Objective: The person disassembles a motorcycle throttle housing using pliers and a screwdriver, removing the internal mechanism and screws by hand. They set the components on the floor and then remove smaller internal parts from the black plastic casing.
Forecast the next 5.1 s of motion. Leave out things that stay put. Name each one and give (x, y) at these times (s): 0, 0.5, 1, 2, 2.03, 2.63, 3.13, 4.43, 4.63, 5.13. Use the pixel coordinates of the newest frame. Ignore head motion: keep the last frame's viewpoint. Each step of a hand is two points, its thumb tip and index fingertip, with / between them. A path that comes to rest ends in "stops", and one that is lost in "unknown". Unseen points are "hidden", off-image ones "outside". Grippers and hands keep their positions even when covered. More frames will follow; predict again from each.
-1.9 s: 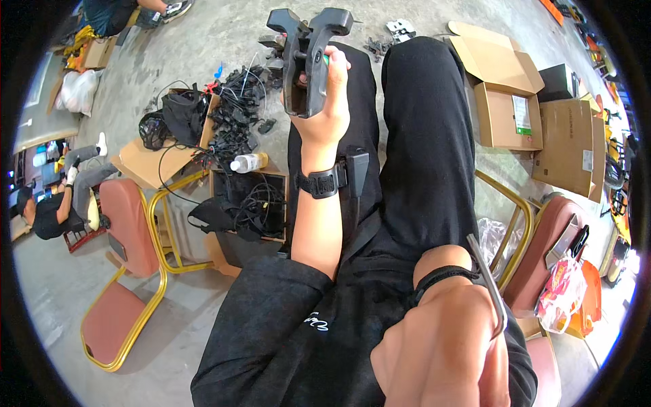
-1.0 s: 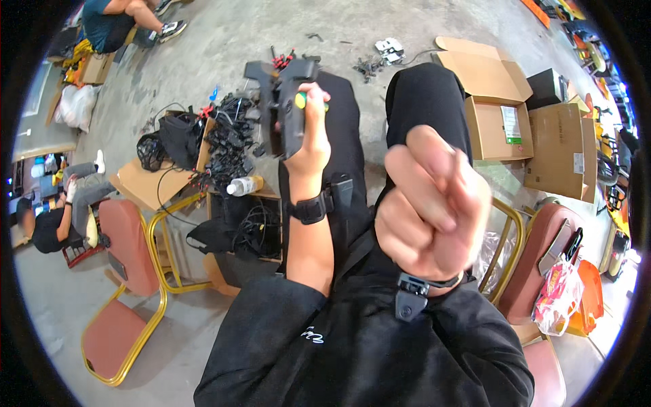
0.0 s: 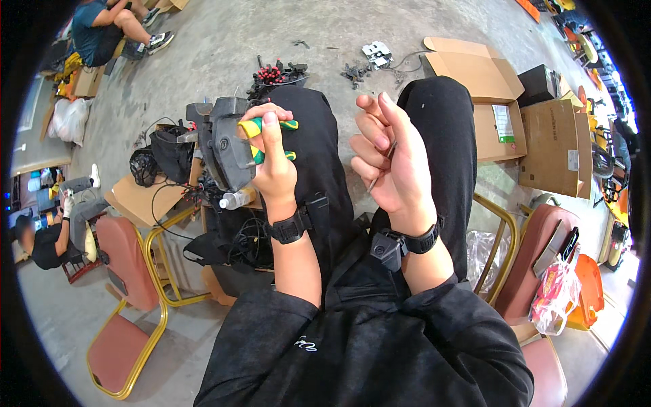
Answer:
black plastic housing: (226, 142) (216, 143) (220, 142) (227, 120) (236, 115) (252, 118) (258, 123) (315, 155) stops
yellow and green pliers: (254, 137) (251, 138) (251, 137) (256, 122) (265, 117) (270, 115) (275, 119) (293, 149) stops
metal hex key: (387, 158) (404, 163) (430, 172) (125, 385) (135, 388) (266, 359) (235, 239) (360, 222) (354, 219) (331, 175)
left hand: (268, 116)/(273, 113) (264, 114)/(269, 112) (265, 113)/(269, 110) (268, 106)/(269, 103) (277, 103)/(280, 102) (282, 111)/(280, 108) (284, 112)/(285, 109) (311, 139)/(296, 137) (316, 140)/(295, 132) (322, 141)/(299, 132)
right hand: (388, 96)/(358, 105) (467, 132)/(442, 179) (437, 147)/(388, 175) outside outside (257, 398)/(270, 366) (255, 280)/(275, 262) (351, 165)/(365, 207) (350, 163)/(359, 209) (341, 172)/(335, 213)

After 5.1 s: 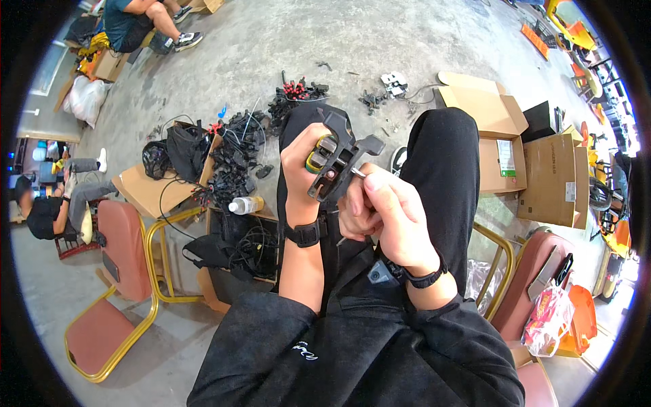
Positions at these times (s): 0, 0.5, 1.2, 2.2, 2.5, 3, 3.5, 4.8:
black plastic housing: (340, 166) (347, 163) (354, 168) (350, 168) (351, 167) (355, 166) (344, 163) (354, 165)
metal hex key: (362, 177) (368, 175) (375, 181) (377, 173) (374, 177) (369, 174) (361, 172) (369, 175)
left hand: (350, 152)/(327, 143) (356, 150)/(333, 140) (355, 152)/(337, 141) (357, 153)/(335, 140) (363, 160)/(336, 139) (363, 160)/(340, 139) (356, 154)/(331, 139) (363, 157)/(339, 137)
right hand: (373, 174)/(361, 212) (357, 185)/(363, 183) (383, 173)/(388, 214) (367, 185)/(373, 199) (376, 176)/(375, 219) (370, 175)/(372, 208) (363, 180)/(359, 214) (372, 176)/(368, 215)

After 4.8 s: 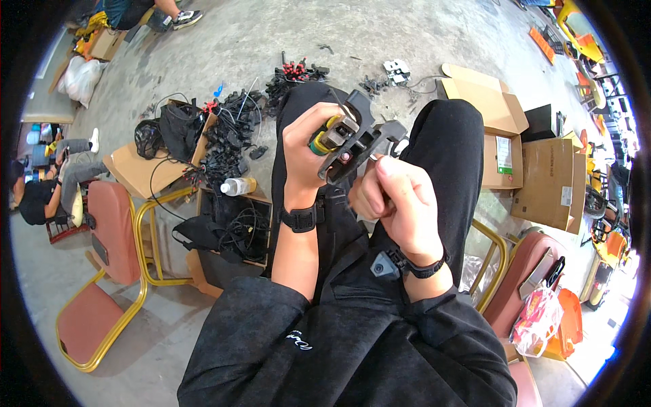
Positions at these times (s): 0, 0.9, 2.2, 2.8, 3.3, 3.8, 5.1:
black plastic housing: (356, 149) (370, 142) (362, 144) (358, 145) (359, 145) (371, 141) (350, 141)
metal hex key: (375, 160) (392, 215) (384, 209) (372, 159) (379, 188) (394, 209) (376, 169)
left hand: (367, 141)/(342, 118) (363, 142)/(354, 95) (362, 136)/(346, 115) (368, 142)/(345, 114) (369, 142)/(346, 114) (368, 137)/(352, 114) (363, 138)/(340, 115)
right hand: (379, 160)/(371, 203) (401, 144)/(414, 192) (394, 146)/(401, 198) (363, 165)/(361, 171) (387, 155)/(377, 201) (401, 146)/(411, 186) (365, 172)/(367, 159)

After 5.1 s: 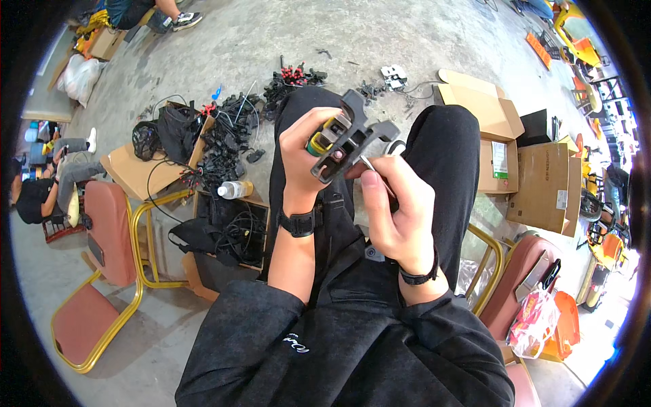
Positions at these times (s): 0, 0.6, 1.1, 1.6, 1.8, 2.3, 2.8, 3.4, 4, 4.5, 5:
black plastic housing: (349, 146) (347, 145) (356, 147) (351, 149) (353, 147) (355, 156) (346, 157) (347, 160) (355, 153) (361, 147) (351, 158)
metal hex key: (374, 173) (377, 203) (386, 212) (381, 175) (375, 162) (390, 226) (367, 178) (375, 200) (385, 219) (383, 172) (371, 177)
left hand: (361, 142)/(339, 120) (358, 139)/(337, 120) (364, 145)/(344, 122) (365, 153)/(341, 118) (366, 147)/(341, 118) (347, 140)/(339, 120) (346, 144)/(332, 120) (354, 153)/(331, 114) (362, 152)/(339, 115) (367, 143)/(341, 116) (344, 131)/(329, 116)
right hand: (364, 176)/(366, 163) (389, 154)/(379, 190) (395, 156)/(391, 188) (370, 176)/(365, 162) (382, 162)/(360, 188) (388, 166)/(396, 190) (349, 182)/(355, 173) (386, 173)/(362, 203) (389, 160)/(392, 194) (371, 169)/(366, 168) (383, 174)/(364, 207)

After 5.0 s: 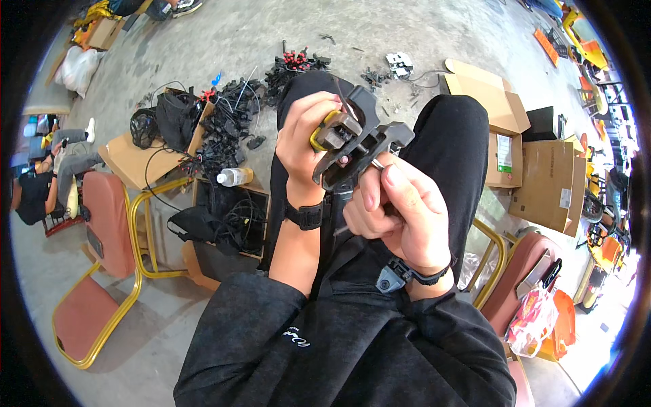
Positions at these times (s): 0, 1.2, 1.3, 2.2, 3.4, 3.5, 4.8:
metal hex key: (380, 171) (375, 162) (376, 189) (377, 162) (370, 165) (367, 163) (397, 222)
left hand: (351, 119)/(335, 103) (360, 129)/(332, 101) (361, 126)/(332, 102) (350, 117)/(336, 106) stops
right hand: (393, 168)/(372, 203) (388, 162)/(359, 187) (391, 160)/(365, 191) (388, 164)/(370, 192) (359, 173)/(360, 168) (357, 171)/(359, 162) (396, 154)/(406, 180)

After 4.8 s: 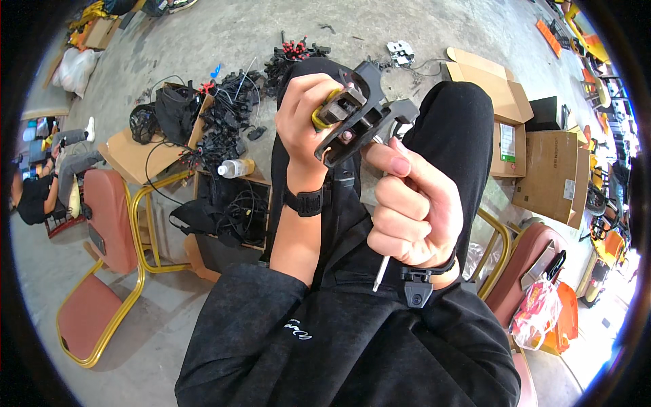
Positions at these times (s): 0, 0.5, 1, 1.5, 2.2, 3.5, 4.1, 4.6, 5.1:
black plastic housing: (361, 125) (358, 126) (351, 125) (353, 125) (344, 121) (373, 123) (397, 126) (353, 125) (351, 128)
yellow and green pliers: (335, 109) (331, 110) (326, 111) (327, 110) (319, 108) (342, 108) (366, 112) (328, 110) (324, 114)
metal hex key: (401, 209) (394, 195) (384, 152) (387, 190) (377, 139) (395, 196) (416, 144) (389, 206) (370, 145)
left hand: (352, 99)/(335, 84) (347, 100)/(336, 86) (352, 102)/(330, 85) (348, 102)/(332, 87) (355, 108)/(329, 85) (351, 97)/(344, 87) (372, 108)/(359, 92) (348, 102)/(334, 87) (356, 106)/(331, 88)
right hand: (399, 137)/(409, 164) (401, 134)/(398, 170) (363, 148)/(359, 151) (396, 134)/(389, 171) (375, 150)/(363, 163) (406, 130)/(412, 172) (414, 144)/(397, 154) (389, 133)/(402, 168) (358, 152)/(364, 147)

